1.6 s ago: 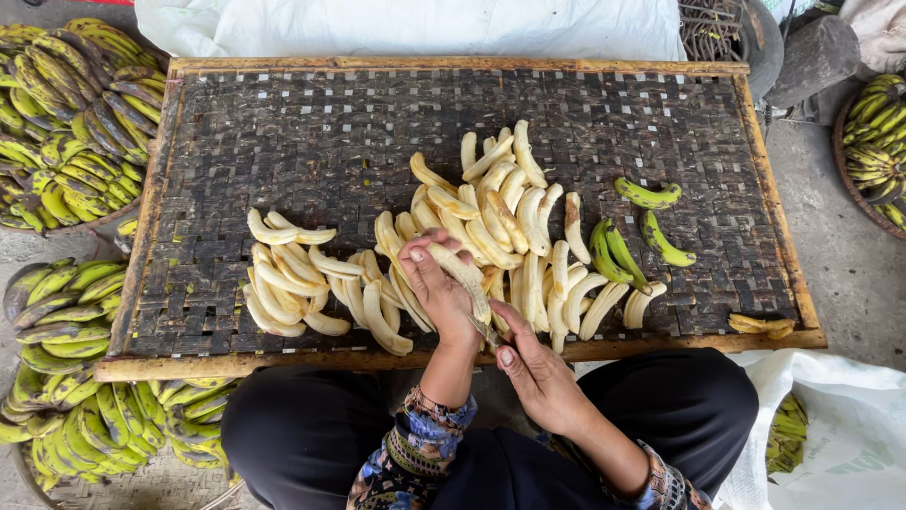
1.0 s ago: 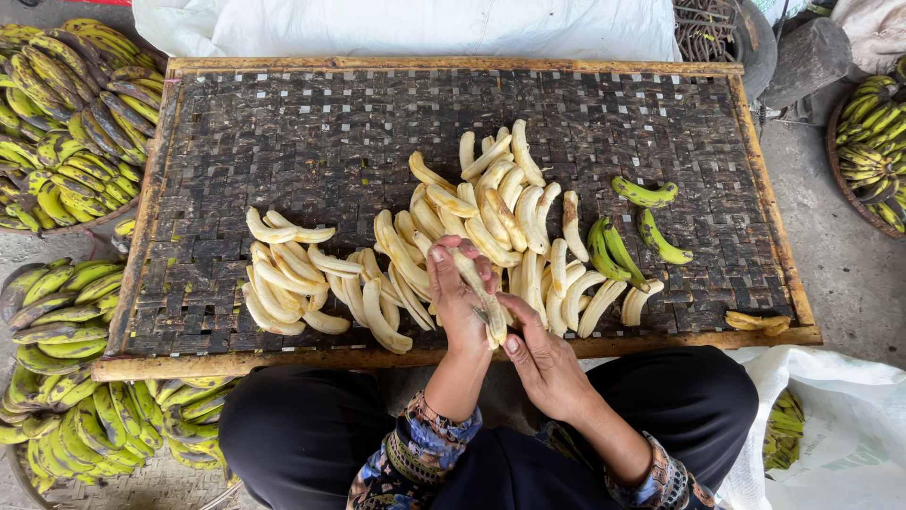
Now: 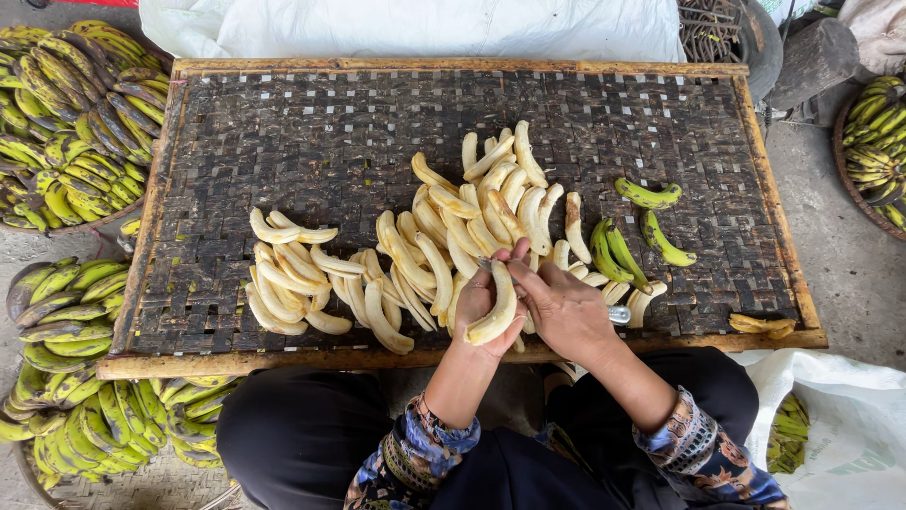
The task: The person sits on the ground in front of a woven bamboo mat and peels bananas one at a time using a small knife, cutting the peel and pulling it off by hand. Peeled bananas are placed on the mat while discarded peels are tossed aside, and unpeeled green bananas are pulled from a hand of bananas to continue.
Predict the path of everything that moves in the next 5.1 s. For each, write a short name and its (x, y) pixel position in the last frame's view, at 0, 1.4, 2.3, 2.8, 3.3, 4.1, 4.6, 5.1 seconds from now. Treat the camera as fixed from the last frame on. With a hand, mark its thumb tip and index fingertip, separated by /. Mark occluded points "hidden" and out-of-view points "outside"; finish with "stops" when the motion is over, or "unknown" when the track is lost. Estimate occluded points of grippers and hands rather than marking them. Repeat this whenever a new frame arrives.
small knife: (545, 288) (869, 443) (649, 222) (561, 276) (554, 274) (628, 257) (592, 251) (574, 281)
peeled banana: (501, 306) (241, 217) (290, 234) stops
banana: (624, 256) (624, 256) (623, 244) (548, 258) (556, 270) (496, 236) (509, 273) (523, 287)
left hand: (486, 258)/(502, 256) (245, 204)/(231, 201) (587, 271)/(572, 233) (550, 275)/(547, 238) (554, 287)/(551, 246) (493, 238)/(486, 218) (483, 238)/(506, 238) (499, 262)/(516, 243)
right hand: (522, 291)/(511, 261) (826, 426)/(880, 440) (643, 236)/(657, 222) (569, 283)/(570, 237) (563, 286)/(570, 252) (642, 216)/(630, 239) (576, 260)/(584, 239) (544, 281)/(554, 274)

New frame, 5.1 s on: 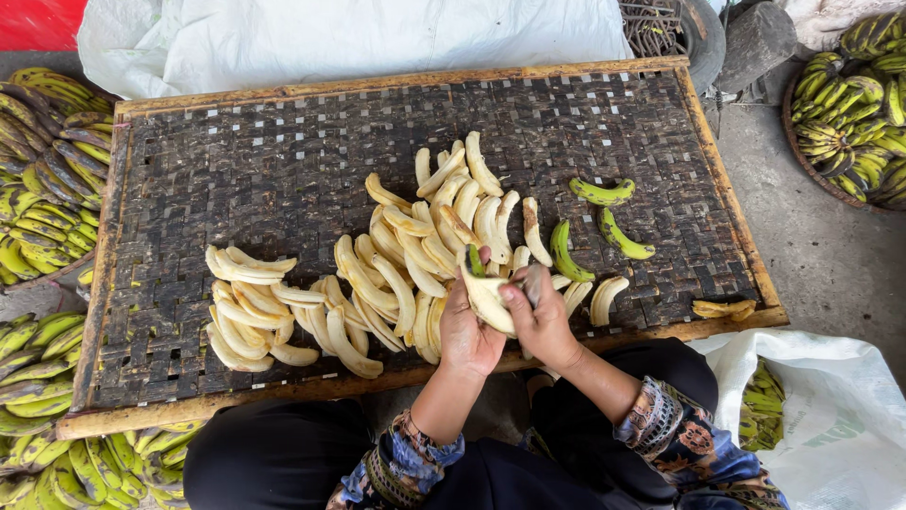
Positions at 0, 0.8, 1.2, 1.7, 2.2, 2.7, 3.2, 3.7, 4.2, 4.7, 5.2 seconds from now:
small knife: (534, 288) (564, 270) (659, 256) (627, 283) (591, 313) (473, 348) (472, 341) (503, 326) (535, 310) (564, 269) (583, 241)
banana: (486, 299) (508, 294) (480, 298) (456, 291) (442, 293) (435, 300) (446, 303) (477, 321) (487, 328) (410, 304) (334, 270)
green banana peel: hidden (501, 271) (587, 259) (819, 410) hidden hidden hidden hidden hidden hidden hidden
left hand: (457, 277)/(474, 256) (503, 288)/(497, 254) (454, 258)/(493, 248) (435, 251)/(442, 234) (401, 268)/(409, 255) (387, 279)/(398, 264) (399, 279)/(411, 265) (435, 278)/(453, 272) (470, 288)/(479, 285) (375, 251)/(402, 253) (278, 220)/(253, 210)
right hand: (504, 291)/(514, 283) (533, 268)/(540, 264) (621, 250)/(627, 245) (839, 385)/(836, 411) (588, 345)/(581, 342) (483, 358)/(471, 317) (485, 352)/(478, 317) (494, 339)/(488, 306) (498, 314)/(491, 287) (551, 226)/(561, 191) (573, 267)/(583, 236)

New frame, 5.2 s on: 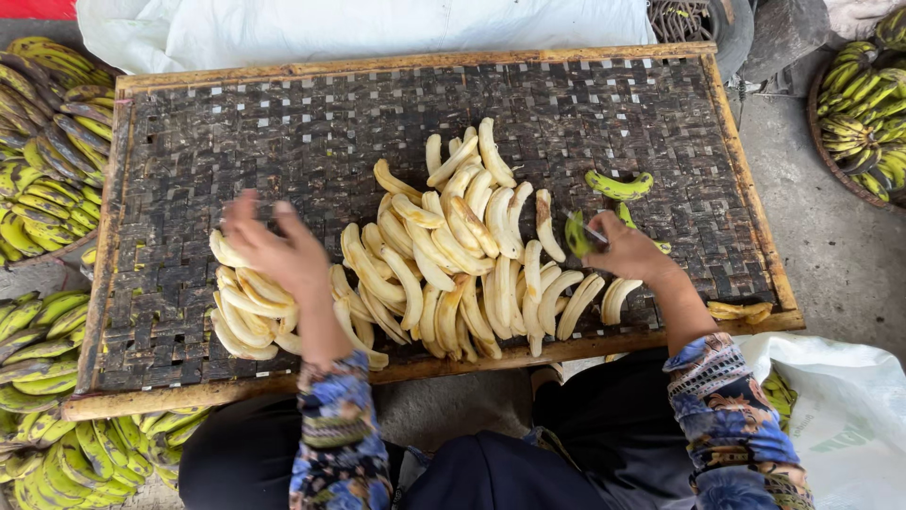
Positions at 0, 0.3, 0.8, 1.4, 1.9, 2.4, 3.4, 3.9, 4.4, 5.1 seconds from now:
small knife: (596, 235) (580, 245) (541, 269) (521, 291) (528, 271) (600, 259) (540, 285) (596, 266) (823, 409) (807, 317)
banana: (338, 259) (293, 237) stops
banana: (576, 234) (544, 236) (510, 301) (517, 285) (524, 282) (455, 252) (484, 302) (508, 292) (469, 280) (452, 287)
green banana peel: hidden hidden hidden hidden hidden hidden hidden (544, 269) (870, 344) hidden
left hand: (283, 206)/(258, 196) (512, 257)/(515, 237) (521, 269)/(513, 258) (526, 307)/(518, 270) (520, 288)/(516, 260) (432, 264)/(424, 231) (480, 272)/(465, 251) (510, 284)/(513, 264) (446, 251)/(460, 228) (412, 261)/(420, 242)
right hand: (584, 262)/(595, 229) (552, 284)/(564, 244) (543, 277)/(527, 243) (528, 301)/(534, 262) (533, 277)/(533, 264) (610, 216)/(602, 232) (510, 289)/(515, 276) (564, 259)/(568, 251) outside (866, 315)/(804, 270)

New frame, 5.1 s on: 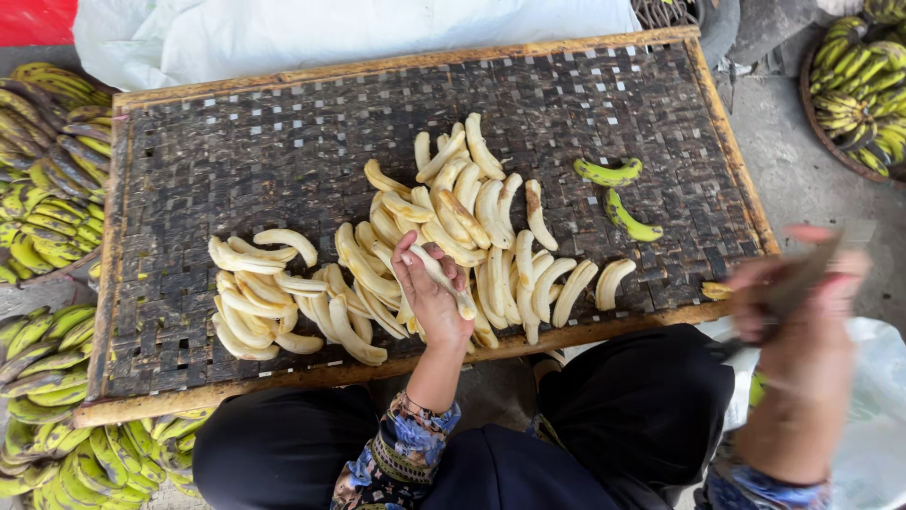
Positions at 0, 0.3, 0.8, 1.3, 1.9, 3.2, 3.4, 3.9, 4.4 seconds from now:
small knife: (793, 288) (465, 336) (459, 335) (481, 311) (505, 284) hidden hidden (475, 268) (475, 257)
banana: (442, 278) (410, 288) (412, 292) (453, 296) (472, 310) (276, 246) stops
banana: (627, 221) (627, 221) (627, 221) (627, 221) (627, 221) (536, 203) (467, 244) (442, 247) (452, 259)
left hand: (404, 256)/(412, 237) (365, 279)/(371, 258) (366, 282)/(372, 261) (414, 268)/(427, 254) (455, 265)/(471, 255) (476, 234)/(487, 222) (464, 235)/(462, 228) (437, 240)/(420, 234) (447, 256)/(420, 244)
right hand: (848, 280)/(788, 242) (475, 341)/(458, 305) (472, 341)/(461, 301) (481, 324)/(472, 290) (487, 291)/(479, 261) (554, 228)/(553, 202) (490, 283)/(480, 250) (486, 279)/(484, 237) (491, 268)/(498, 240)

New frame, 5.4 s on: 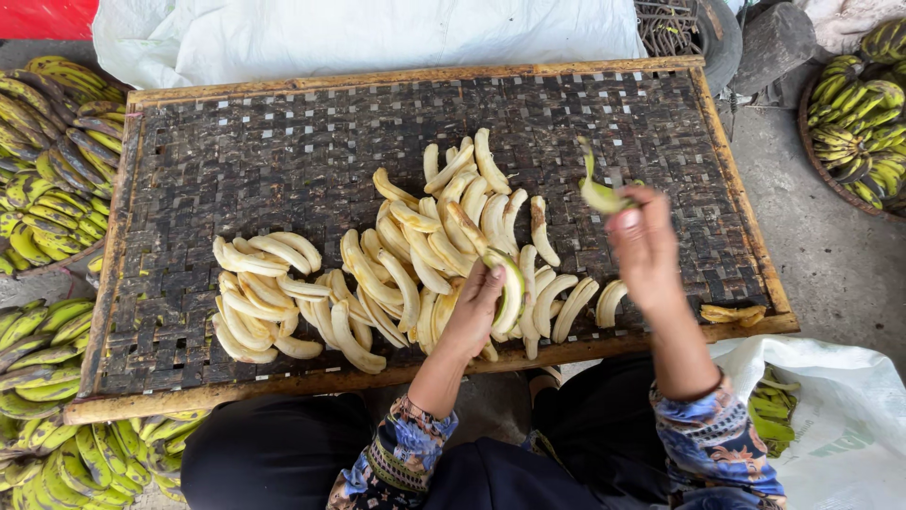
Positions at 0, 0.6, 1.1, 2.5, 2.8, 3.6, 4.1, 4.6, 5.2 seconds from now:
small knife: hidden (519, 278) (537, 267) (840, 336) (473, 334) (466, 333) (503, 314) (538, 295) (598, 185)
banana: (508, 292) (484, 296) (502, 284) (449, 285) (428, 289) (445, 305) (478, 323) (481, 321) (283, 277)
left hand: (503, 271)/(513, 258) (455, 285)/(456, 250) (478, 271)/(484, 250) (411, 256)/(421, 245) (383, 266)/(391, 250) (401, 278)/(413, 269) (445, 277)/(460, 276) (464, 273)/(476, 268) (241, 243)/(237, 230)
right hand: (624, 210)/(619, 196) (506, 285)/(505, 276) (516, 271)/(526, 261) (862, 325)/(838, 304) (484, 345)/(475, 307) (478, 344)/(471, 308) (492, 322)/(485, 289) (501, 302)/(483, 277) (588, 207)/(607, 186)

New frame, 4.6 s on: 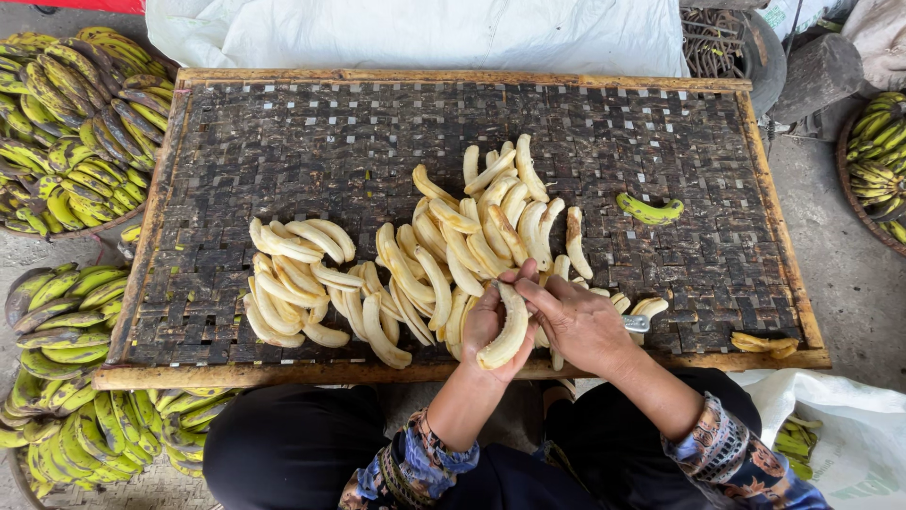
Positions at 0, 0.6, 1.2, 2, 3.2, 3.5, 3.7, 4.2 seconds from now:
small knife: (573, 306) (634, 200) (605, 240) (542, 326) (631, 243) (611, 254) (599, 261) (599, 269)
banana: (511, 327) (314, 265) (322, 254) stops
banana: (650, 211) (631, 210) (553, 256) (507, 271) (534, 318) (548, 306) (567, 315) (564, 316)
strip of banana peel: hidden hidden hidden hidden (597, 270) (643, 230) (583, 263) hidden
left hand: (497, 277)/(511, 273) (277, 227)/(274, 214) (531, 258)/(553, 253) (504, 257)/(497, 261) (551, 302)/(560, 279) (544, 281)/(558, 268) (566, 295)/(575, 283) (556, 292)/(560, 288)
right hand: (534, 310)/(519, 283) (622, 221)/(642, 202) (563, 291)/(564, 261) (542, 335)/(543, 285) (641, 261)/(648, 243) (686, 253)/(686, 229) (583, 276)/(594, 254) (580, 268)/(595, 259)

